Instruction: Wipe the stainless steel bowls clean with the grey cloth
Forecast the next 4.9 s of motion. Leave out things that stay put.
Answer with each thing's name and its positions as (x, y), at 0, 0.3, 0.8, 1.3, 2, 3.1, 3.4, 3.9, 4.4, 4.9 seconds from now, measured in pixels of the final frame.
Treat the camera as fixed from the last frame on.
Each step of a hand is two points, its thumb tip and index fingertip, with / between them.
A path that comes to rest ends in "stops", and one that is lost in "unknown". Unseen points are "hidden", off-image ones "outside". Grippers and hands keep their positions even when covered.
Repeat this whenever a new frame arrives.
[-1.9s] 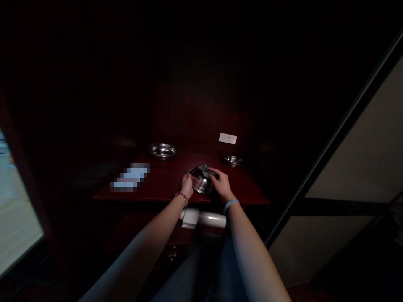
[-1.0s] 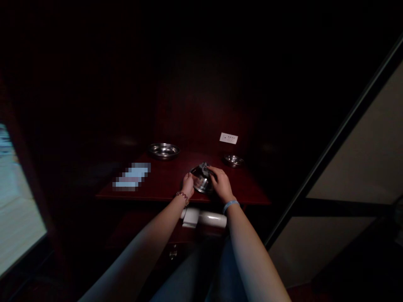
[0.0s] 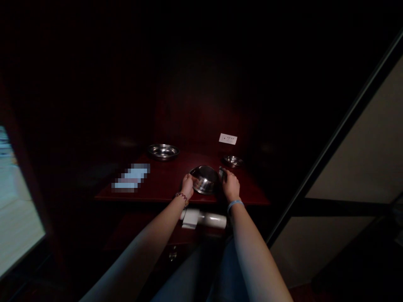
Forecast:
grey cloth: (222, 174) (204, 171) (216, 174) (222, 169) (205, 178) (224, 180) (220, 181) (218, 183) (214, 184) (209, 182)
right hand: (224, 177)/(222, 171) (213, 178)/(206, 171) (220, 179)/(214, 173) (225, 175)/(222, 167) (208, 182)/(204, 181) (228, 182)/(226, 176) (220, 186)/(221, 180) (221, 190)/(221, 183) (216, 190)/(217, 179) (210, 187)/(212, 175)

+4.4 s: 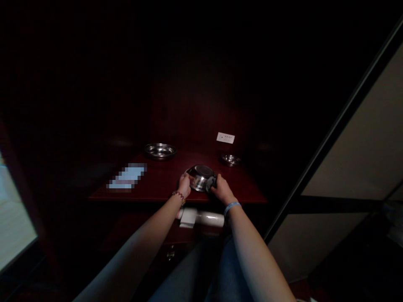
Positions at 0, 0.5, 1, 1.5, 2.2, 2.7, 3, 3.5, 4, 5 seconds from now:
grey cloth: (211, 183) (206, 181) (199, 179) (198, 177) (205, 164) (209, 172) (203, 171) (206, 168) (220, 165) (203, 172)
right hand: (213, 189)/(215, 178) (207, 186)/(209, 174) (202, 183)/(203, 174) (199, 179)/(201, 172) (210, 169)/(213, 164) (216, 177)/(218, 168) (210, 182)/(206, 173) (209, 177)/(208, 174) (223, 168)/(224, 161) (192, 186)/(192, 174)

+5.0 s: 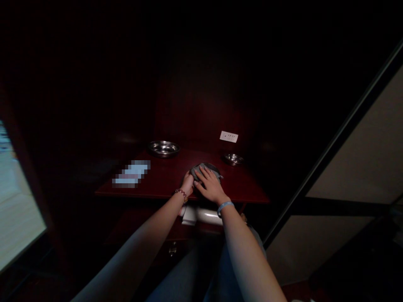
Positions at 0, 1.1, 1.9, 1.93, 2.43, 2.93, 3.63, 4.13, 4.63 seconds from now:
large stainless steel bowl: (203, 176) (204, 177) (205, 178) (205, 178) (204, 177) (207, 179) (212, 181) (210, 184) (208, 184)
grey cloth: (207, 170) (214, 173) (221, 174) (221, 174) (208, 178) (199, 168) (202, 167) (206, 173) (219, 172)
right hand: (195, 184)/(195, 172) (209, 174)/(211, 166) (222, 175)/(222, 176) (222, 175)/(221, 177) (212, 174)/(212, 169) (198, 181)/(192, 174) (195, 178)/(192, 169) (205, 170)/(206, 164) (218, 171)/(220, 165)

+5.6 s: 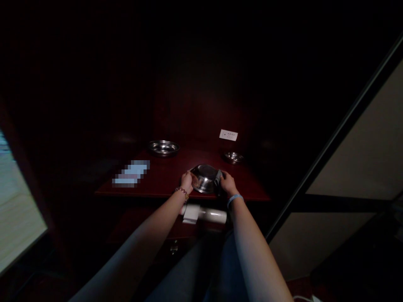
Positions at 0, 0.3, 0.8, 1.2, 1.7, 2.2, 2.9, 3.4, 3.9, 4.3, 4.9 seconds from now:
grey cloth: (219, 177) (220, 176) (220, 174) (219, 172) (210, 169) (200, 166) (204, 165) (215, 168) (219, 172) stops
left hand: (190, 170)/(192, 175) (194, 168)/(194, 174) (196, 167)/(195, 175) (195, 167)/(194, 175) (196, 168)/(196, 174) (198, 170)/(196, 171) (198, 167)/(198, 169) (197, 168)/(196, 174) stops
right hand: (221, 176)/(220, 171) (219, 175)/(220, 170) (212, 175)/(222, 170) (206, 176)/(216, 169) (197, 179)/(205, 168) (193, 181)/(192, 170) (199, 175)/(198, 166) (210, 172)/(212, 166) (216, 174)/(219, 169) (219, 175)/(220, 174) (218, 176)/(218, 169)

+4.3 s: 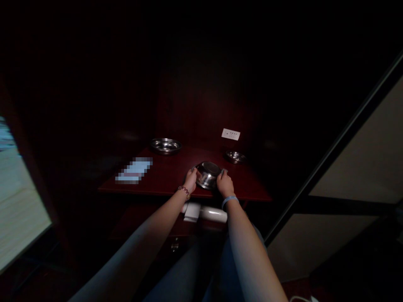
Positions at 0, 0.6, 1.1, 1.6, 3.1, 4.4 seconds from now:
grey cloth: (222, 174) (222, 171) (207, 164) (200, 165) (221, 173) (223, 183)
right hand: (221, 175)/(222, 173) (219, 175)/(220, 168) (200, 176)/(201, 166) (195, 177)/(193, 169) (219, 174)/(221, 168) (224, 171)/(219, 172)

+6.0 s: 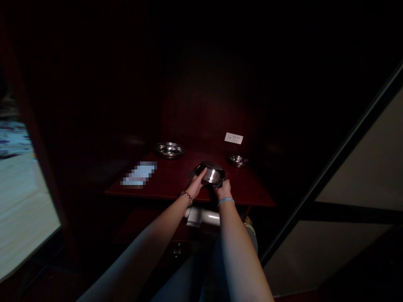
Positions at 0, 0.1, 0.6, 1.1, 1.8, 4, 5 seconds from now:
large stainless steel bowl: (210, 174) (209, 175) (211, 174) (218, 175) (220, 168) (219, 177) (215, 173)
grey cloth: (218, 185) (217, 184) (223, 183) hidden hidden (209, 173) (216, 180)

